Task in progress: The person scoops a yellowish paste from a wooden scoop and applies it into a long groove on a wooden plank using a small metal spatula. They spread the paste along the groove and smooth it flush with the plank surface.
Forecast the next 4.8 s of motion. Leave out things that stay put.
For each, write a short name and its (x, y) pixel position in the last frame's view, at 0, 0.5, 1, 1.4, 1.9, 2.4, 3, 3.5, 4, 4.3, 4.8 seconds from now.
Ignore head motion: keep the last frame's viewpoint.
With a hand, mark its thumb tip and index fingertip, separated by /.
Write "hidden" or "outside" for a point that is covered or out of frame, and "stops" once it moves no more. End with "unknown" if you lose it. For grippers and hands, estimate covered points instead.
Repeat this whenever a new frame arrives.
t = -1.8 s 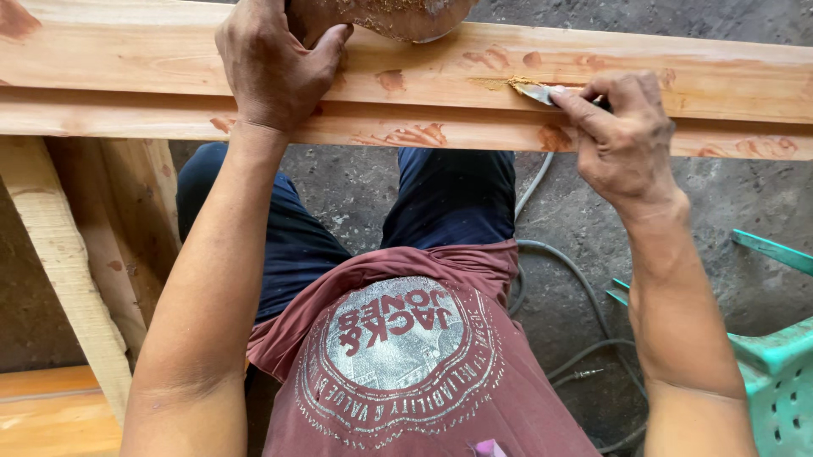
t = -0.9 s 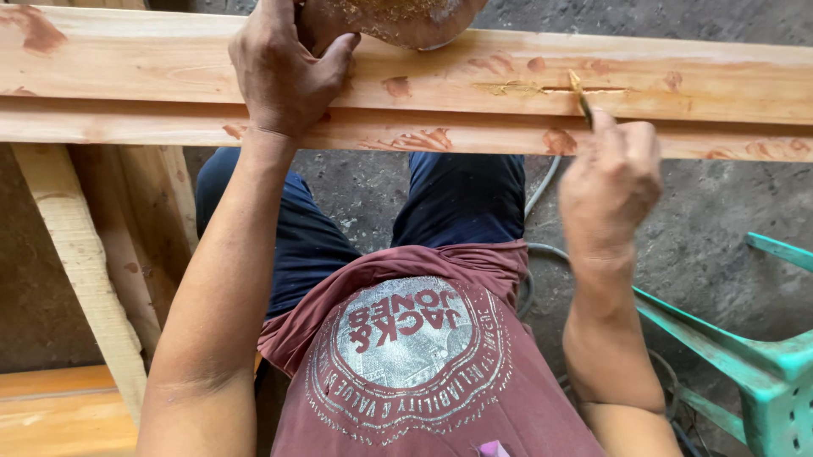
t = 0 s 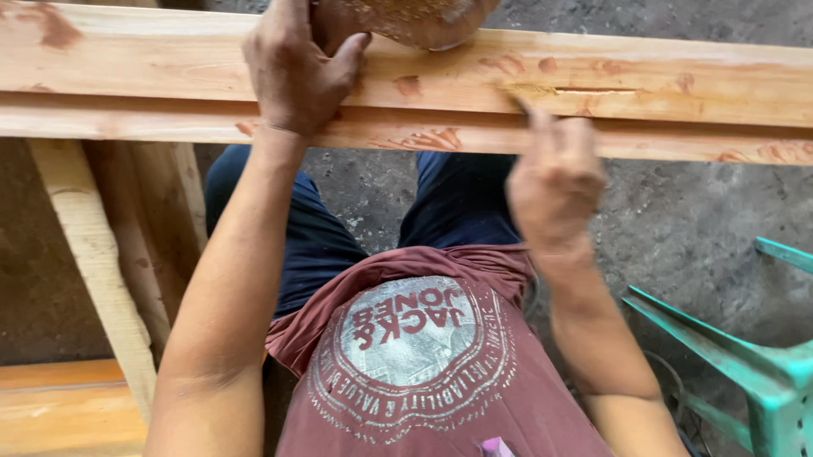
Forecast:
small metal spatula with dark handle: (523, 110) (436, 4) (556, 40) (598, 106) (586, 98) (604, 96) (567, 116) (580, 120) (589, 124) (551, 116) (539, 139)
flat wooden scoop with yellowish paste: (406, 15) outside outside (411, 14) stops
right hand: (539, 141)/(537, 114) (474, 26)/(455, 2) (586, 55)/(569, 40) (616, 120)/(607, 106) (617, 117)/(592, 101) (641, 110)/(618, 99) (562, 152)/(571, 122) (579, 144)/(577, 115) (590, 147)/(590, 122) (544, 157)/(551, 132) (558, 155)/(552, 132)

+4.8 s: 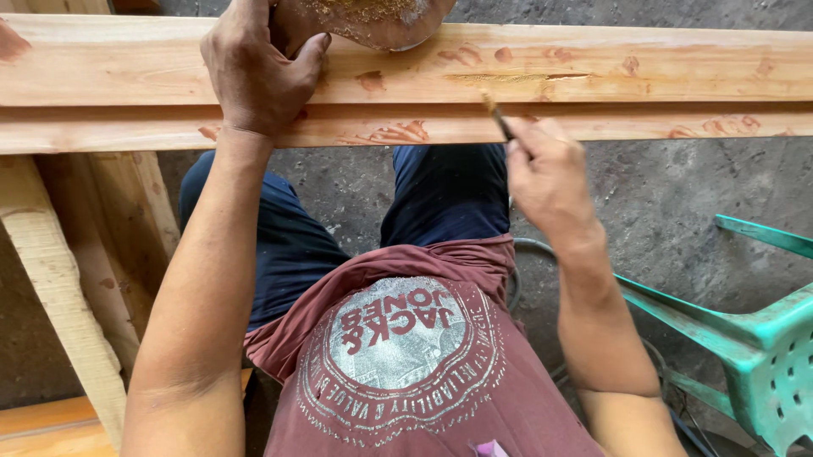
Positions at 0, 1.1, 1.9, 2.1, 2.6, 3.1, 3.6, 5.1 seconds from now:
small metal spatula with dark handle: (504, 127) (572, 98) (545, 108) (605, 112) (511, 101) outside (489, 37) (620, 75)
flat wooden scoop with yellowish paste: (366, 15) (371, 29) (361, 16) (367, 17) (370, 13) outside (370, 3) (364, 10)
right hand: (524, 141)/(516, 119) (599, 113)/(578, 101) (562, 139)/(560, 116) (609, 135)/(608, 113) (521, 123)/(519, 101) (414, 12)/outside (518, 57)/(506, 38) (652, 89)/(637, 81)

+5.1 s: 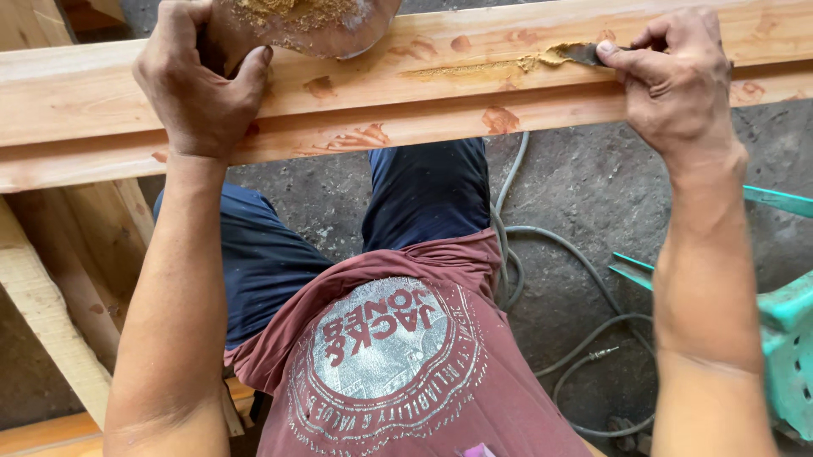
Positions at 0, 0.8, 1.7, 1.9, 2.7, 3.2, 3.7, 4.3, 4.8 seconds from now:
small metal spatula with dark handle: (594, 55) (479, 115) (536, 104) (489, 107) (343, 28) (335, 56) (550, 81) (562, 98) (449, 122)
flat wooden scoop with yellowish paste: (305, 16) (305, 20) (307, 26) (307, 26) outside (320, 5) (313, 18) (314, 29) (310, 34)
right hand: (632, 67)/(613, 60) (482, 144)/(490, 115) (530, 127)/(534, 109) (486, 144)/(494, 118) (382, 48)/(358, 26) (380, 68)/(359, 47) (581, 106)/(565, 90) (563, 129)/(564, 104) (453, 156)/(460, 125)

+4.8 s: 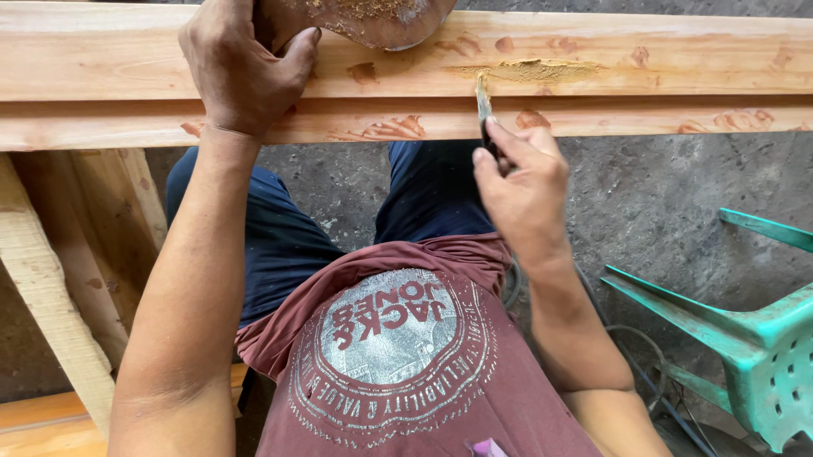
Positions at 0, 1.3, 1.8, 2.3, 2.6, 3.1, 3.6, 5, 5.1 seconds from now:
small metal spatula with dark handle: (485, 118) (582, 96) (482, 123) (491, 103) (540, 82) (576, 90) (458, 109) (450, 140) (507, 132)
left hand: (302, 40)/(270, 8) (304, 42)/(275, 20) (301, 42)/(270, 24) (303, 39)/(273, 26) (305, 42)/(275, 29) (305, 39)/(274, 23) (309, 37)/(277, 13) (314, 36)/(278, 5) (309, 38)/(276, 6)
right hand: (486, 152)/(495, 123) (583, 129)/(585, 97) (491, 156)/(492, 124) (503, 133)/(501, 108) (566, 106)/(553, 88) (581, 123)/(583, 100) (442, 138)/(460, 99) (462, 175)/(457, 139) (518, 160)/(513, 123)

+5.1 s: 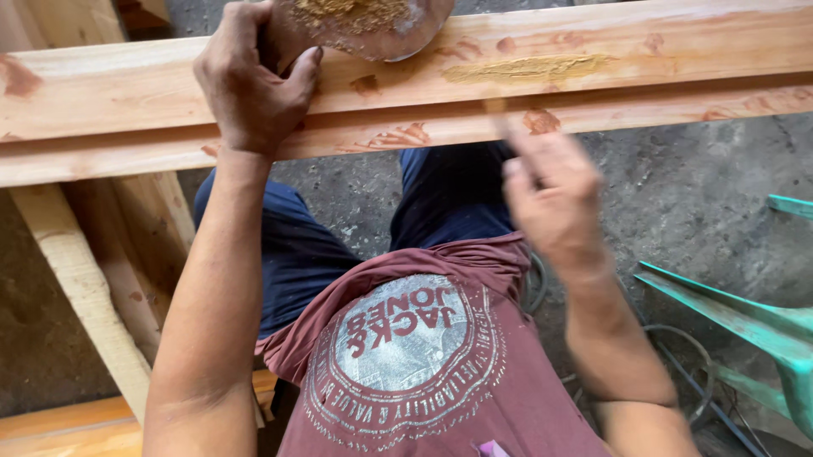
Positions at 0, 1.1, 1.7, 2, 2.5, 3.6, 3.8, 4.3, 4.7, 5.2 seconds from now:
small metal spatula with dark handle: (507, 133) (531, 117) (606, 140) (577, 192) (592, 167) (595, 166) (638, 169) (698, 116) (781, 101) (750, 117)
flat wooden scoop with yellowish paste: (362, 18) outside outside outside outside outside outside outside outside outside
left hand: (307, 58)/(272, 31) (302, 56)/(270, 30) (298, 63)/(273, 31) (295, 59)/(268, 25) (292, 60)/(268, 26) (275, 61)/(257, 27) (278, 60)/(254, 27) (266, 69)/(246, 40) (269, 70)/(249, 38) (271, 67)/(254, 38)
right hand: (520, 162)/(512, 125) (547, 147)/(548, 115) (575, 162)/(606, 139) (577, 192)/(590, 175) (591, 173)/(591, 182) (597, 188)/(612, 163) (641, 181)/(652, 164) (708, 128)/(688, 114) (806, 113)/(775, 107) (749, 150)/(763, 124)

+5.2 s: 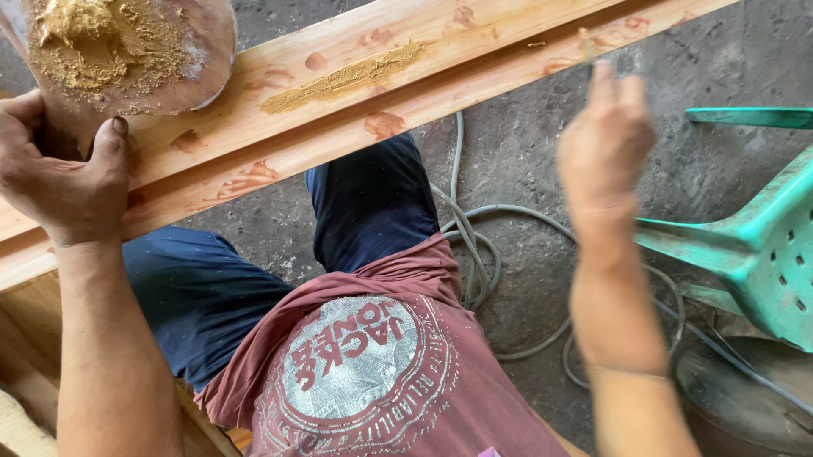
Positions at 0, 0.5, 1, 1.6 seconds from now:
small metal spatula with dark handle: (592, 61) (563, 77) (553, 69) (514, 66)
flat wooden scoop with yellowish paste: (124, 41) (128, 49) (132, 57) (143, 76)
right hand: (602, 93)/(606, 65) (566, 98)/(570, 67) (551, 102)/(565, 70) (546, 69)/(503, 68)

